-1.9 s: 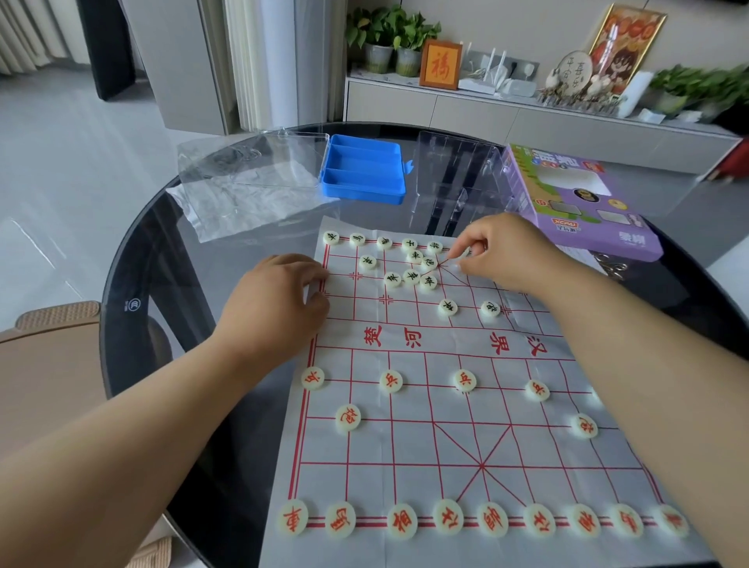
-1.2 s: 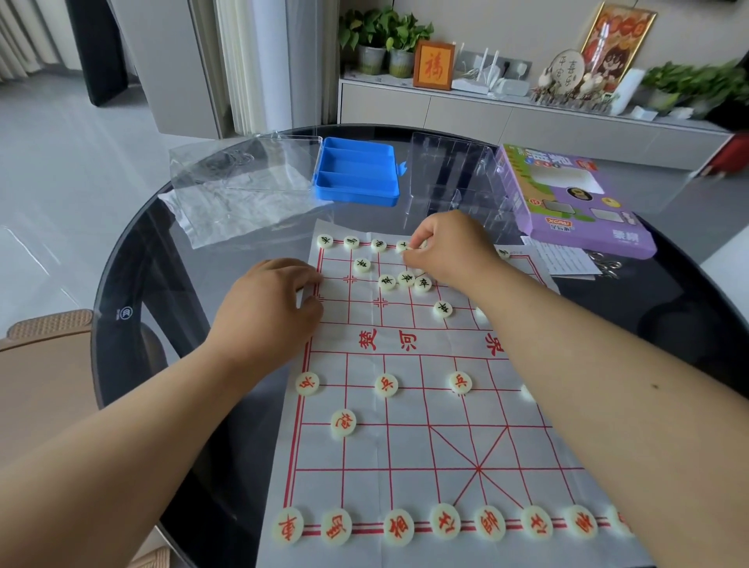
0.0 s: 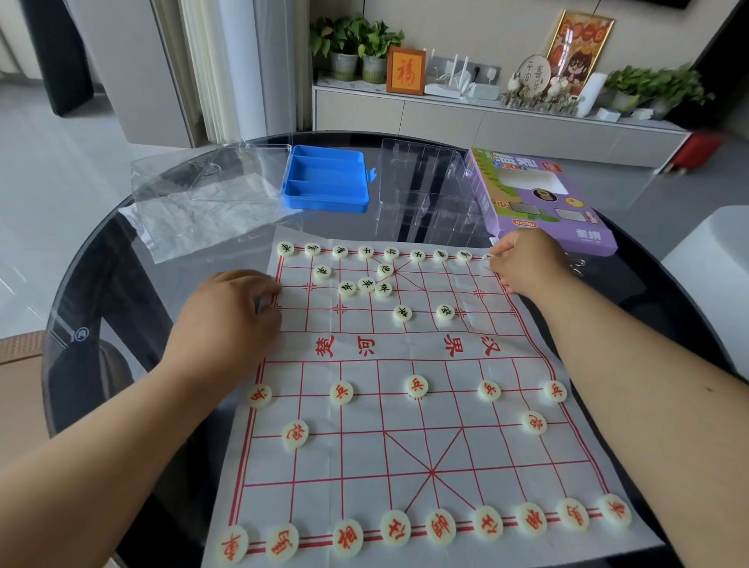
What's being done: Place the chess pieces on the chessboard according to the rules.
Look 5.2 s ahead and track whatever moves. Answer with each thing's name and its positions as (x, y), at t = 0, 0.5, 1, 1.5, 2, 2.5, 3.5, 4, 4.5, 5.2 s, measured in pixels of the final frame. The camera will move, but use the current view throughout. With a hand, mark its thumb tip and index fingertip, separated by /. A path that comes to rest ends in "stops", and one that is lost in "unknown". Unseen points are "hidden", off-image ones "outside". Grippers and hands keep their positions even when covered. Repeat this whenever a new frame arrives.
round chess piece with black character (cannon): (385, 271) (385, 271) (383, 271) (458, 248) (481, 302) (464, 310) (462, 309) (461, 309) (461, 308) (364, 297)
left hand: (268, 295)/(280, 274) (272, 296)/(281, 274) (271, 295)/(280, 273) (272, 294)/(282, 274) (271, 295)/(281, 275) (272, 295)/(280, 268) (261, 287)/(279, 271) (264, 285)/(279, 269) (266, 285)/(279, 269) (260, 282)/(278, 268)
right hand: (487, 259)/(486, 259) (487, 254)/(492, 248) (384, 275)/(377, 260) (453, 248)/(453, 244) (486, 304)/(474, 296) (463, 317)/(456, 304) (393, 298)/(376, 293) (401, 250)/(387, 250) (445, 310)/(438, 296) (364, 302)/(359, 291)

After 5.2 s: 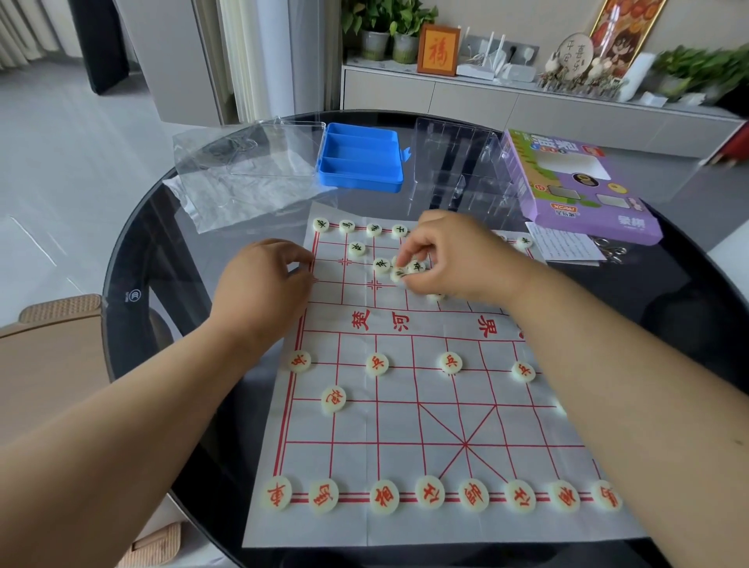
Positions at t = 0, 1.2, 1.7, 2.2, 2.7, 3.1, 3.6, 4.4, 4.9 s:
round chess piece with black character (cannon): (399, 274) (376, 286) (374, 284) (348, 270) (343, 261) stops
round chess piece with black character (cannon): (486, 291) (486, 291) (486, 291) (486, 291) (486, 291) (505, 287) (517, 272) stops
round chess piece with black character (soldier): (415, 267) (415, 267) (415, 267) (415, 267) (415, 267) (415, 267) (415, 267) (416, 267) (328, 274)
left hand: (299, 255)/(315, 243) (297, 255)/(300, 234) (308, 259)/(308, 242) (320, 269)/(314, 246) (321, 264)/(308, 241) (322, 262)/(309, 243) (321, 262)/(309, 243) (313, 249)/(311, 255) (233, 200)/(282, 214)
right hand: (400, 278)/(395, 268) (374, 253)/(349, 238) (361, 278)/(355, 270) (344, 270)/(341, 259) (461, 256)/(462, 247) (500, 293)/(496, 281) (521, 266)/(507, 257) (411, 272)/(409, 257) (319, 281)/(320, 265)

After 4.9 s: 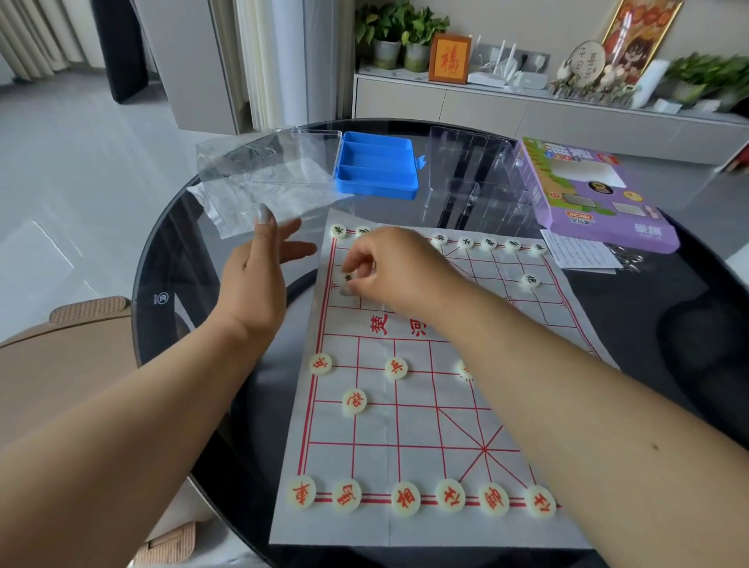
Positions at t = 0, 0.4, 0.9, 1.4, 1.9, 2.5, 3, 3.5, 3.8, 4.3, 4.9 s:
round chess piece with black character (soldier): (372, 254) (372, 253) (372, 253) (381, 246) (409, 277) (391, 287) stops
round chess piece with black character (soldier): (417, 268) (417, 268) (417, 268) (417, 268) (417, 268) (417, 268) (417, 268) (417, 268) (417, 270) (420, 271) (513, 298)
left hand: (260, 207)/(304, 220) (276, 210)/(304, 218) (289, 214)/(313, 226) (294, 214)/(315, 226) stops
right hand: (339, 285)/(340, 270) (335, 271)/(332, 256) (367, 259)/(364, 241) (373, 249)/(376, 237) (409, 280)/(405, 269) (385, 289)/(382, 273) (455, 303)/(452, 285) (438, 281)/(437, 267) (416, 278)/(409, 260) (418, 273)/(411, 263) (512, 305)/(507, 293)

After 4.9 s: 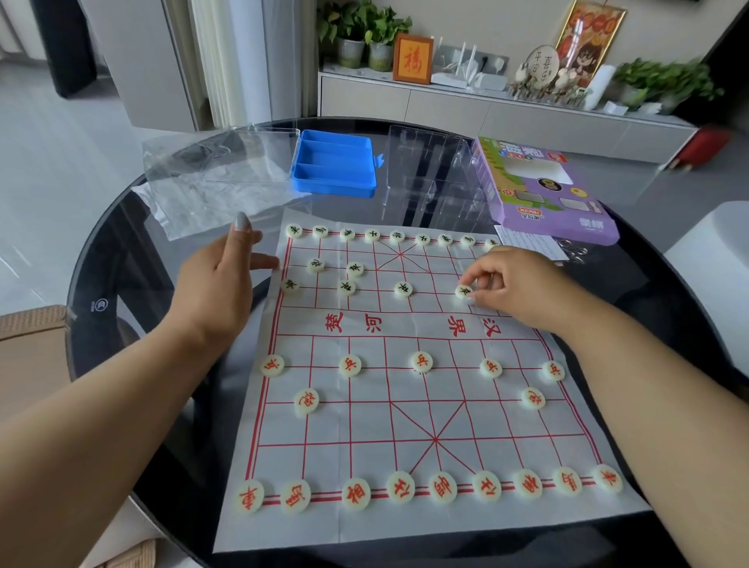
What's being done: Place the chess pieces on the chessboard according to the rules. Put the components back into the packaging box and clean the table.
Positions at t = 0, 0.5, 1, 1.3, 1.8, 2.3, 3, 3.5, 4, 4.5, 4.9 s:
round chess piece with black character (soldier): (355, 269) (355, 269) (402, 239) (508, 274) (513, 295) stops
blue plastic case with clear lid: (335, 163) (335, 163) (335, 163) (335, 163) (335, 163) (335, 163) (332, 161) (342, 103) (430, 116) (502, 151) (491, 152)
left hand: (240, 212)/(268, 227) (240, 214)/(265, 228) (241, 213)/(267, 230) (236, 213)/(264, 229) (233, 214)/(262, 232) (229, 210)/(260, 222) (271, 159)/(282, 169) (297, 114)/(305, 156) (355, 136)/(314, 81) (417, 160)/(445, 143) (464, 179)/(450, 171)
right hand: (465, 298)/(460, 287) (363, 266)/(355, 247) (400, 245)/(399, 237) (507, 276)/(501, 269) (513, 298)/(507, 289) (469, 235)/(466, 225) (364, 181)/(353, 179) (372, 137)/(362, 130) (473, 124)/(509, 82) (578, 123)/(542, 125) (561, 103)/(513, 118)

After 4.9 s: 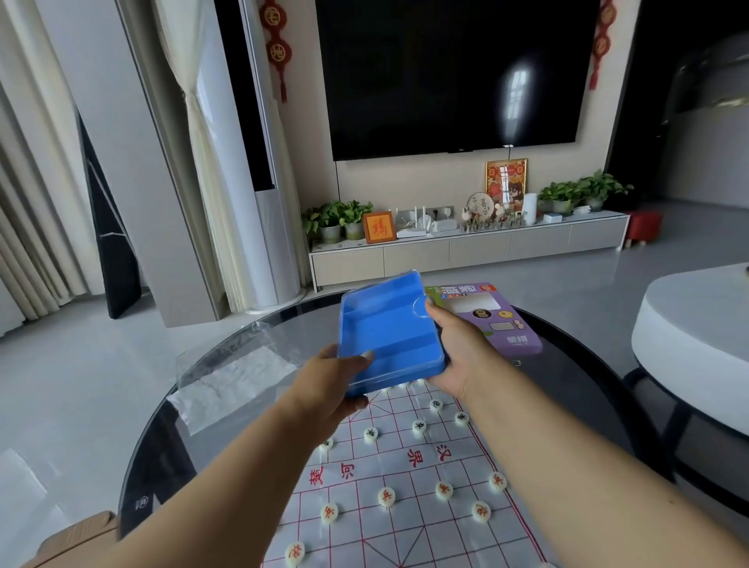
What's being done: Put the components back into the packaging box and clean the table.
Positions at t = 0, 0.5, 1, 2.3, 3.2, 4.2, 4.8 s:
blue plastic case with clear lid: (390, 333) (390, 309) (371, 327) (338, 324) (390, 308) (365, 321) (353, 311)
white instruction leaflet: (471, 368) (471, 368) (458, 371) (419, 310) (395, 313) hidden hidden
clear plastic packaging tray: (394, 330) (394, 330) (394, 330) (394, 330) (394, 330) (372, 333) (362, 322)
left hand: (372, 357)/(368, 349) (370, 325)/(368, 319) (353, 339)/(350, 341) (319, 331)/(315, 337) (370, 303)/(371, 312) (356, 334)/(351, 348) (346, 321)/(349, 326)
right hand: (419, 299)/(398, 310) (452, 287)/(445, 311) (467, 389)/(478, 383) (443, 291)/(439, 298) (423, 300)/(419, 310) (385, 338)/(381, 349) (488, 327)/(484, 330)

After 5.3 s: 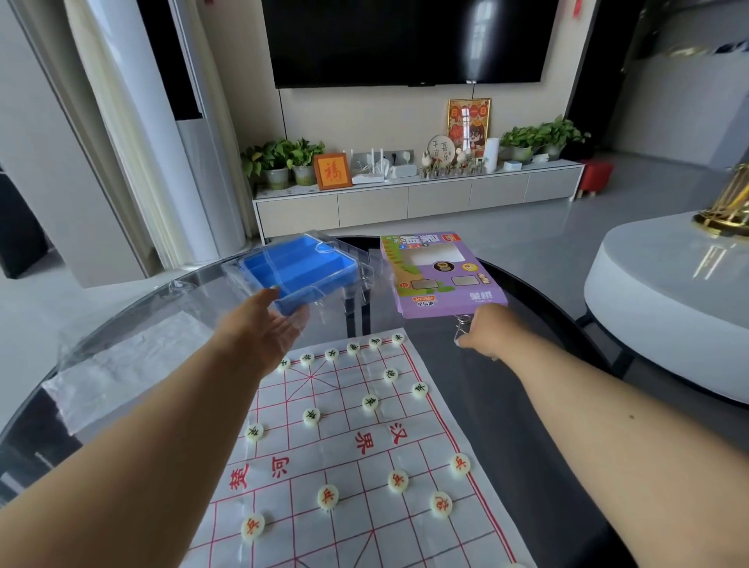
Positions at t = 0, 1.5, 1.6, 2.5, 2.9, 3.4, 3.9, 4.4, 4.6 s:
blue plastic case with clear lid: (300, 271) (317, 275) (316, 275) (326, 270) (389, 251) (438, 240) (430, 229) (392, 221) (410, 217)
clear plastic packaging tray: (314, 285) (327, 291) (326, 291) (332, 291) (401, 269) (449, 257) (440, 248) (404, 240) (419, 235)
metal ring puzzle pieces: (463, 329) (461, 330) (451, 328) (340, 313) (395, 290) (445, 268) (436, 260) (412, 253) (425, 249)
purple cardboard packaging box: (440, 273) (440, 273) (440, 273) (440, 273) (440, 273) (426, 287) (410, 278) (317, 265) (305, 260)
left hand: (289, 286)/(295, 296) (307, 298)/(313, 308) (306, 297)/(312, 310) (321, 292)/(327, 303) (373, 268)/(382, 283) (407, 299)/(411, 300) (370, 305)/(374, 290) (275, 289)/(261, 295) (247, 279)/(242, 286)
right hand: (460, 340)/(479, 340) (467, 330)/(473, 330) (473, 323)/(481, 327) (358, 270)/(364, 262) (411, 261)/(409, 266) (461, 248)/(459, 255) (460, 237)/(455, 241) (433, 229)/(428, 233) (447, 229)/(441, 230)

